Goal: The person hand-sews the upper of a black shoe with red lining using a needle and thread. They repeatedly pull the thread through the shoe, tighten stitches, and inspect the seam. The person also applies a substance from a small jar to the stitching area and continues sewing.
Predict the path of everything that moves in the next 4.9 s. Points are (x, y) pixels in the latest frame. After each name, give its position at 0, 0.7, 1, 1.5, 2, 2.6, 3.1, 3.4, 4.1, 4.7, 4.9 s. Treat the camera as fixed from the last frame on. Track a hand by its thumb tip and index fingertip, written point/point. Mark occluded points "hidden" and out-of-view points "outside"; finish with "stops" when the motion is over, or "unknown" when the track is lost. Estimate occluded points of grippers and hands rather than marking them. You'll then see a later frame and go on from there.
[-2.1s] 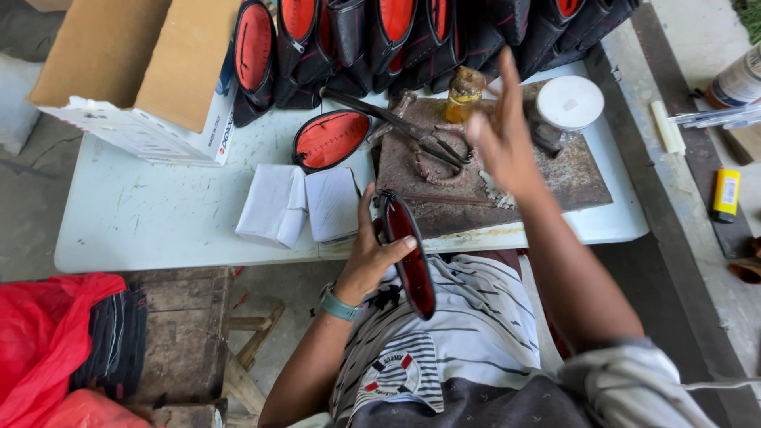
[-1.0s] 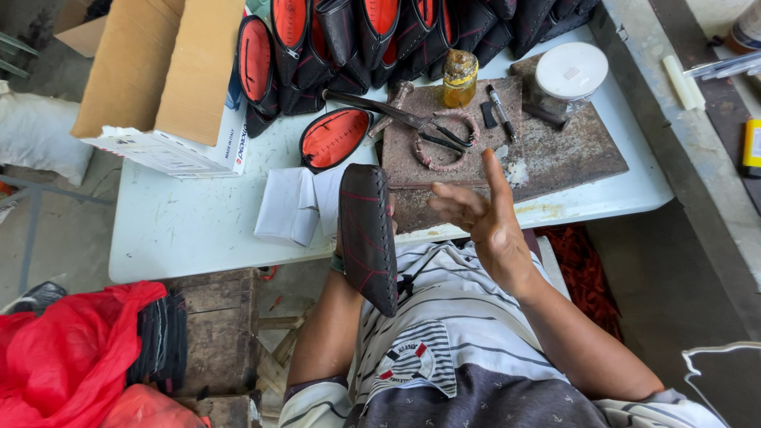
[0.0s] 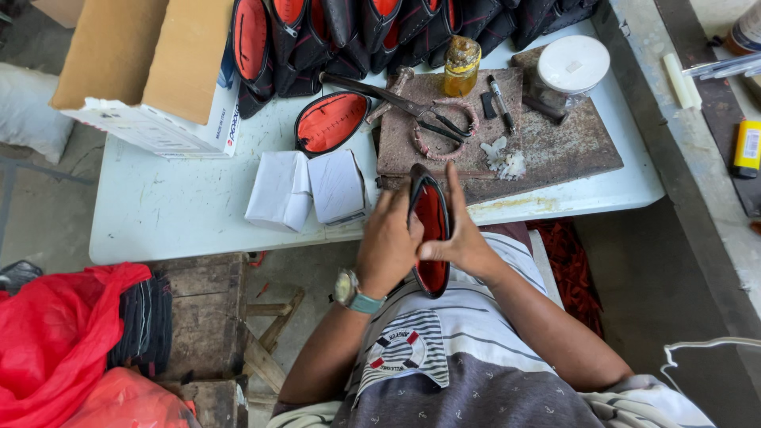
black leather pouch-like shoe upper with red lining: (429, 231) (429, 231) (428, 221) (400, 220) (374, 261) (385, 279) (391, 308) (397, 308) (402, 313) (394, 314) (395, 317)
left hand: (414, 219)/(405, 180) (409, 212)/(408, 216) (407, 188)/(406, 198) (403, 208)/(404, 213) (391, 220)/(399, 223) (410, 248)/(418, 250) (419, 285)/(429, 288) (425, 282)/(435, 283) (440, 271)/(451, 269) (428, 271)/(441, 267) (434, 275)/(448, 270)
right hand: (421, 251)/(456, 160) (444, 220)/(449, 175) (446, 215)/(449, 173) (437, 212)/(450, 172) (432, 214)/(447, 138) (423, 247)/(443, 155) (436, 273)/(442, 191) (451, 268)/(453, 179) (448, 290)/(459, 186) (435, 284)/(451, 185) (439, 290)/(452, 187)

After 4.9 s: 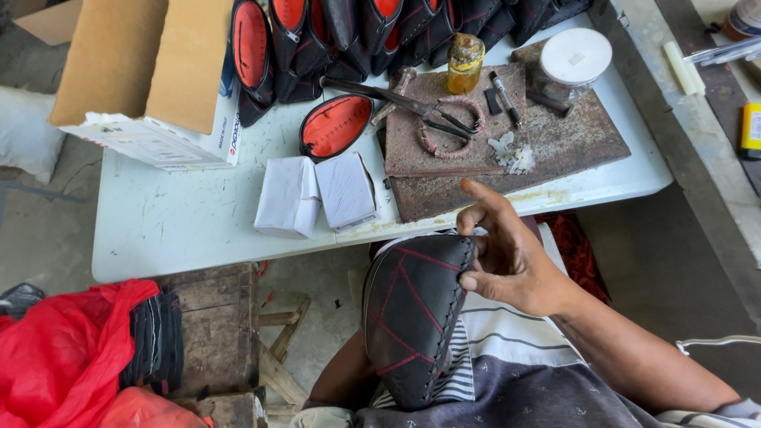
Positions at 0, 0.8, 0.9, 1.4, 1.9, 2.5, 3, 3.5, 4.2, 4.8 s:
black leather pouch-like shoe upper with red lining: (416, 317) (413, 278) (414, 278) (413, 268) (406, 266) (416, 274) (423, 281) (418, 299) stops
left hand: (450, 273)/(464, 267) (440, 239)/(449, 239) (442, 239)/(450, 238) (438, 235)/(448, 232) (439, 231)/(448, 226) (441, 233)/(451, 225) (452, 236)/(462, 225) (453, 258)/(464, 246) (455, 252)/(469, 238) (452, 263)/(467, 244)
right hand: (460, 288)/(467, 184) (445, 284)/(494, 184) (444, 287)/(494, 190) (446, 276)/(491, 199) (442, 279)/(492, 181) (455, 217)/(464, 145) (467, 214)/(465, 156) (460, 238)/(463, 171) (469, 228)/(469, 171) (464, 260)/(463, 179)

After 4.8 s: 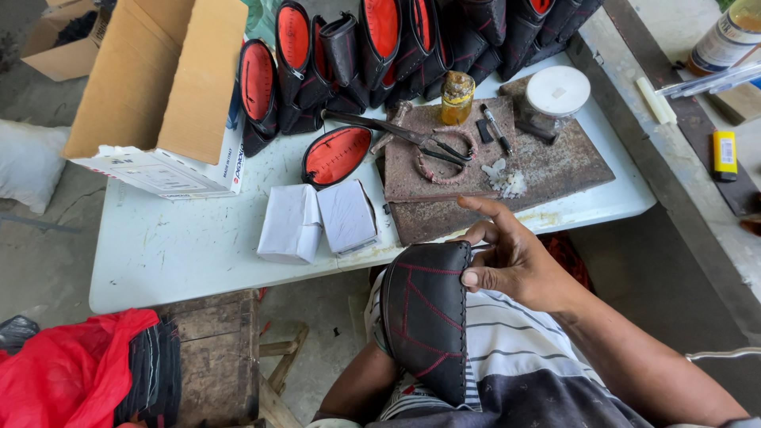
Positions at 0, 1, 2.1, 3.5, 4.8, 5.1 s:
black leather pouch-like shoe upper with red lining: (424, 320) (428, 316) (482, 205) (472, 217) (440, 210) (440, 218)
left hand: (452, 285)/(466, 266) (443, 276)/(458, 256) (436, 213)/(446, 194) (420, 236)/(424, 191) (400, 218)/(392, 199) (400, 220)/(391, 198)
right hand: (465, 281)/(461, 203) (477, 279)/(463, 209) (540, 194)/(510, 152) (512, 240)/(505, 172) (426, 227)/(420, 216) (410, 230)/(410, 224)

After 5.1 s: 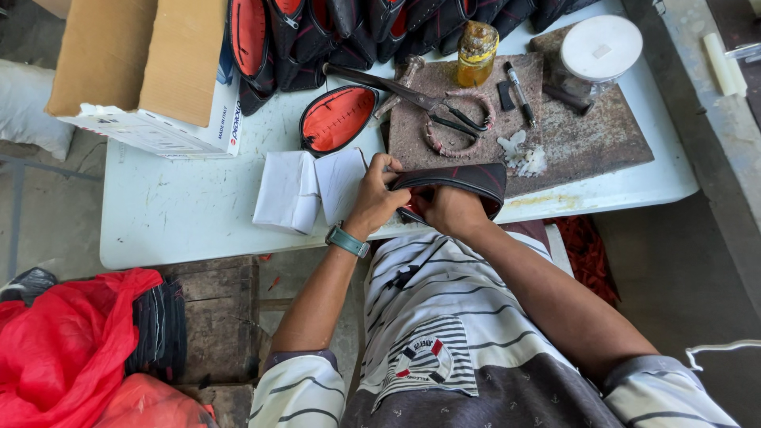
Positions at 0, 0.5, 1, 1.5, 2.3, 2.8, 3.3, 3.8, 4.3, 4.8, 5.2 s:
black leather pouch-like shoe upper with red lining: (449, 190) (446, 181) (445, 180) (444, 176) (458, 189) (458, 189) (456, 188) (421, 134) (423, 141) (417, 120) (408, 128)
small glass jar of yellow substance: (474, 63) (474, 63) (474, 63) (474, 63) (474, 63) (474, 63) (474, 63) (474, 63) (477, 62) (522, 63) (487, 159)
crusty brown jar lid: (479, 37) (479, 37) (479, 37) (479, 37) (479, 37) (479, 37) (479, 37) (479, 37) (480, 39) (566, 40) (578, 151)
left hand: (405, 190)/(398, 165) (404, 187)/(390, 153) (402, 183)/(387, 161) (399, 180)/(389, 159) (413, 182)/(398, 157) (414, 178)/(403, 158) (414, 189)/(400, 161) (375, 148)/(383, 125) (384, 162)/(389, 138) (426, 169)/(416, 138) (504, 184)/(488, 122)
right hand: (416, 202)/(417, 194) (418, 194)/(420, 183) (413, 192)/(416, 184) (405, 192)/(413, 178) (438, 199)/(438, 181) (426, 192)/(427, 184) (436, 213)/(430, 204) (424, 182)/(402, 120) (468, 67)/(489, 22) (523, 63)/outside (533, 168)/(548, 134)

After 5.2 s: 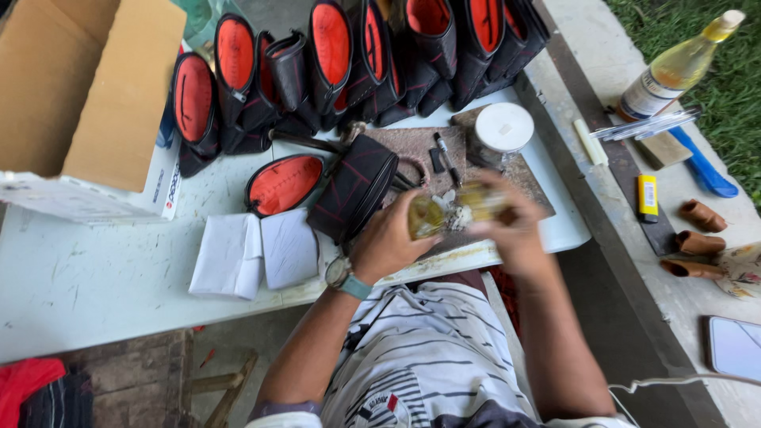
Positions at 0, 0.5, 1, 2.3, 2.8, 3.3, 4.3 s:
black leather pouch-like shoe upper with red lining: (353, 189) (353, 189) (353, 189) (358, 180) (383, 181) (389, 180) (389, 199)
small glass jar of yellow substance: (426, 216) (495, 188) (490, 191) (495, 183) stops
crusty brown jar lid: (499, 209) (526, 201) hidden (527, 204) stops
left hand: (443, 239)/(424, 184) (511, 204)/(489, 168) (487, 222)/(470, 171) (365, 204)/(330, 163) (359, 216)/(356, 158) (355, 206)/(349, 158) (358, 228)/(368, 181)
right hand: (466, 224)/(475, 195) (504, 232)/(538, 171) (523, 210)/(494, 186) (522, 201)/(496, 177) (533, 208)/(514, 186) (389, 231)/(393, 203) (381, 236)/(359, 234)

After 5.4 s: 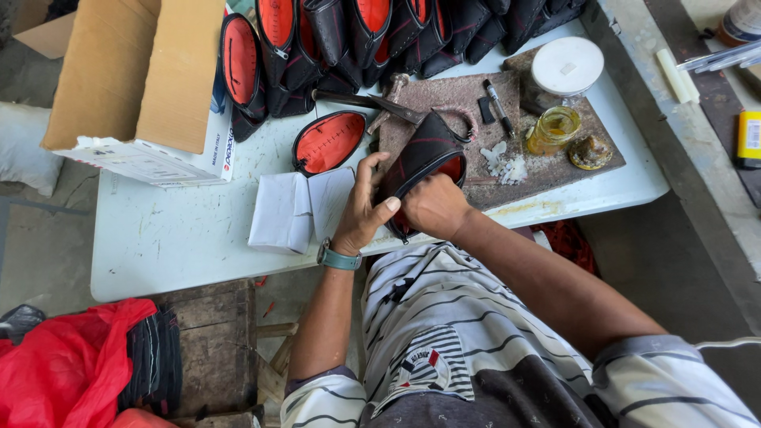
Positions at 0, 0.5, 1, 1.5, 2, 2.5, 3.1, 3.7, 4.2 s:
black leather pouch-like shoe upper with red lining: (422, 169) (450, 141) (462, 165) (428, 182) (426, 218) (433, 190) (441, 192) (417, 220) (390, 227)
left hand: (395, 202)/(385, 153) (448, 187)/(410, 109) (482, 189)/(481, 130) (404, 264)/(412, 249) (423, 178)/(451, 158) (418, 198)/(423, 103) (449, 212)/(431, 193) (414, 200)/(370, 158) (362, 202)/(379, 157)
right hand: (414, 209)/(420, 207) (408, 166)/(413, 146) (466, 136)/(430, 113) (411, 173)/(414, 156) (427, 243)/(416, 236) (412, 217)/(411, 187) (419, 204)/(410, 184) (418, 219)/(416, 205) (445, 218)/(460, 157)

